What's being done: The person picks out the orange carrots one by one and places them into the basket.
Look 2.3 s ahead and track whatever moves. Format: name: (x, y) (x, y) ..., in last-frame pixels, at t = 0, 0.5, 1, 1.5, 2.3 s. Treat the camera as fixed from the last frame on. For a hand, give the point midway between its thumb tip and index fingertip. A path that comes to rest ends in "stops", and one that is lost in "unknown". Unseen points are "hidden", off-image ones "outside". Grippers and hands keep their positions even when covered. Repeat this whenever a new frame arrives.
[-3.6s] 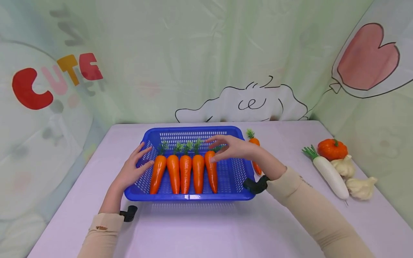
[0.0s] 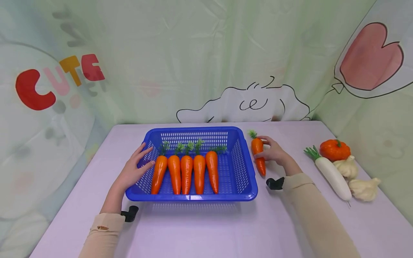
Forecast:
orange carrot with green top: (259, 156) (260, 147) (252, 144) (242, 147) (226, 158)
right hand: (266, 146) (267, 138) (260, 132) (250, 135) (233, 147)

